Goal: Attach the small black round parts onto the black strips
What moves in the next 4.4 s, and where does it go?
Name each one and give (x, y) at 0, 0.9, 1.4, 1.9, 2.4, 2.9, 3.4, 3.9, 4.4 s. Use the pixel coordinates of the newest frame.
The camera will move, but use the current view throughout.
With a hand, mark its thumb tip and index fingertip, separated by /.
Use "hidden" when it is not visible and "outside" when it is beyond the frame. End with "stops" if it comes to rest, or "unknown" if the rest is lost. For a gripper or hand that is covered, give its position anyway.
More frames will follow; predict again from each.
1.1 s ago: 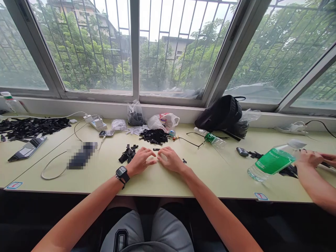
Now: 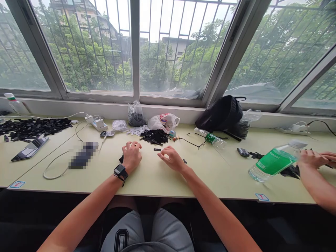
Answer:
short black strip: hidden hidden (149, 151) (157, 158) (156, 154) (155, 155) stops
left hand: (136, 152)/(141, 150) (136, 145)/(137, 145) (151, 153)/(153, 153) (155, 158)/(156, 159) (154, 158)/(157, 156) (154, 157)/(156, 156) (154, 156)/(157, 155) (154, 157)/(157, 156) (153, 159)/(156, 159)
right hand: (158, 155)/(162, 160) (159, 154)/(166, 161) (159, 155)/(159, 156) (156, 160)/(155, 160) (158, 155)/(157, 157) (157, 156)/(157, 159) (157, 156)/(158, 158) (157, 157)/(158, 160) (157, 157)/(158, 161)

